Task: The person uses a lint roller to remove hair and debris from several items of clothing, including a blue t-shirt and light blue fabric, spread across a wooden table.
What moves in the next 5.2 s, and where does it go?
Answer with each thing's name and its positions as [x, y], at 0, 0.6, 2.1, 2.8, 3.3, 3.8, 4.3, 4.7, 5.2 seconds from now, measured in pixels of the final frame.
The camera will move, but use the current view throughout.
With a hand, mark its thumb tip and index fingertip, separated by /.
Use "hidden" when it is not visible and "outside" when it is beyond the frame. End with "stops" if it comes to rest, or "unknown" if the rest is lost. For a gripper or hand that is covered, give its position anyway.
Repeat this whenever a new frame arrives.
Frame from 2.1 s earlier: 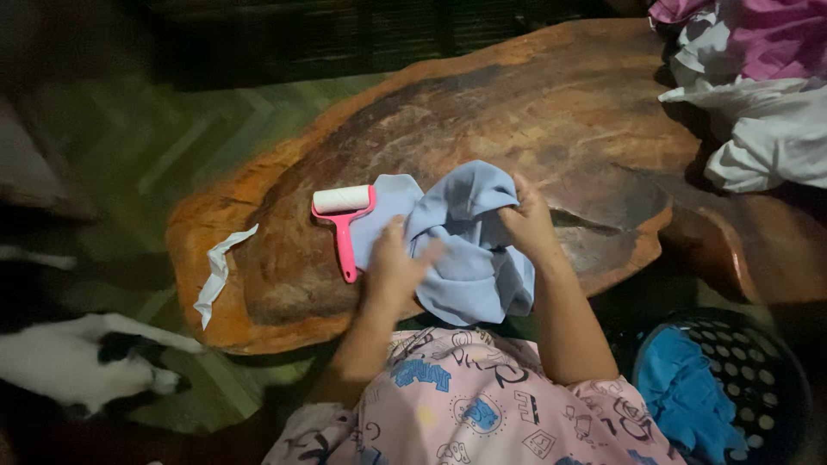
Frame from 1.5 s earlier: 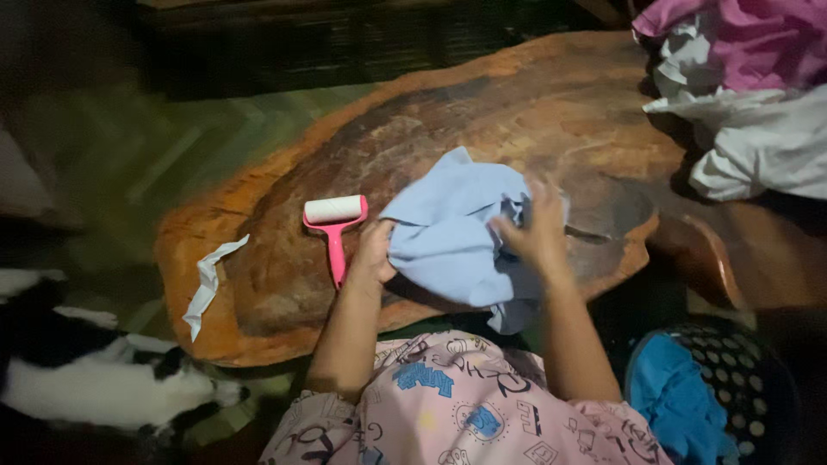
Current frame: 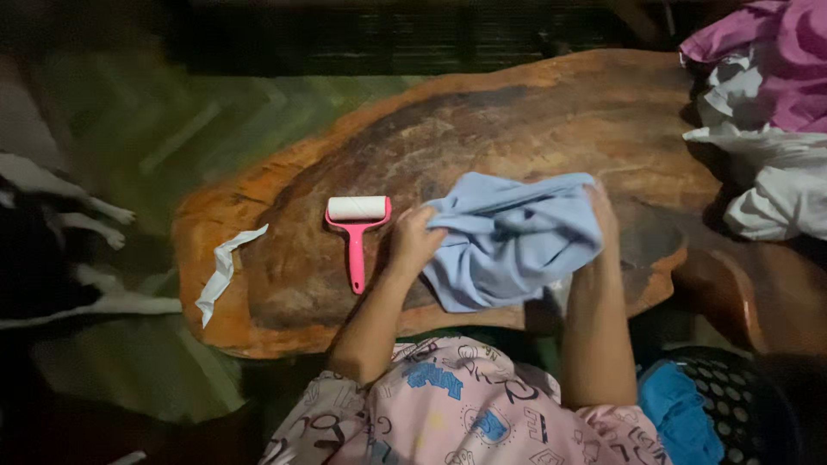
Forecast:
light blue garment: [509, 240] [484, 241] [473, 247] [481, 218] [471, 238] [511, 208] [508, 197] [504, 183] [485, 200]
left hand: [448, 228]/[445, 214] [436, 230]/[439, 215] [450, 243]/[440, 246] [430, 239]/[420, 210] [438, 238]/[426, 201] [449, 264]/[420, 233] [432, 219]/[408, 194] [402, 217]/[412, 197] [411, 237]/[396, 223]
right hand: [568, 192]/[567, 178] [493, 217]/[501, 202] [520, 207]/[516, 209] [490, 282]/[495, 265] [536, 219]/[564, 201] [545, 244]/[568, 216] [576, 239]/[577, 209] [590, 201]/[588, 196] [548, 236]/[562, 243]

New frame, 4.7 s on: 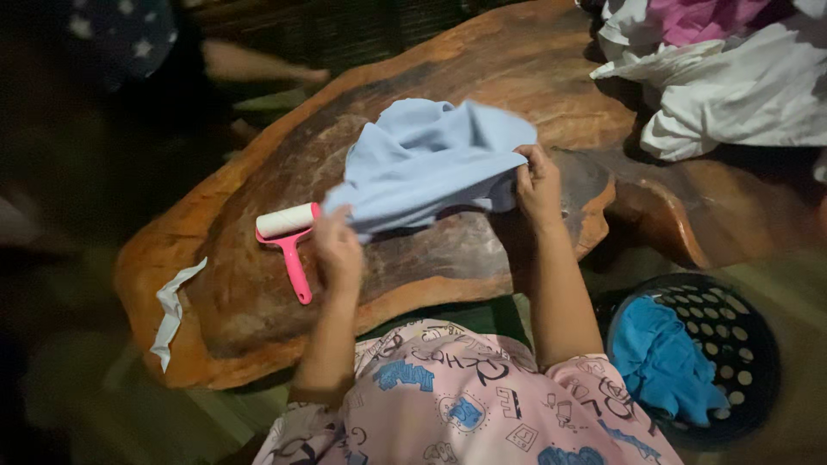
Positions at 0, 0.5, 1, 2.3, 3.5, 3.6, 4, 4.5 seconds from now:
light blue garment: [433, 168] [418, 189] [408, 176] [429, 192] [433, 200] [433, 200] [426, 198] [421, 196]
pink lint roller: [288, 240] [288, 240] [288, 240] [412, 232] [362, 266] [397, 252] [377, 252] [417, 243]
left hand: [342, 228]/[346, 205] [357, 245]/[339, 236] [334, 203]/[329, 197] [401, 245]/[395, 238] [354, 258]/[339, 272] [384, 246]/[375, 259] [365, 247]/[352, 259] [425, 275]/[411, 250]
right hand: [521, 162]/[518, 158] [488, 208]/[505, 210] [495, 161]/[508, 167] [480, 242]/[486, 232] [474, 242]/[476, 215] [473, 241]/[473, 215] [486, 244]/[482, 223] [525, 226]/[521, 212]

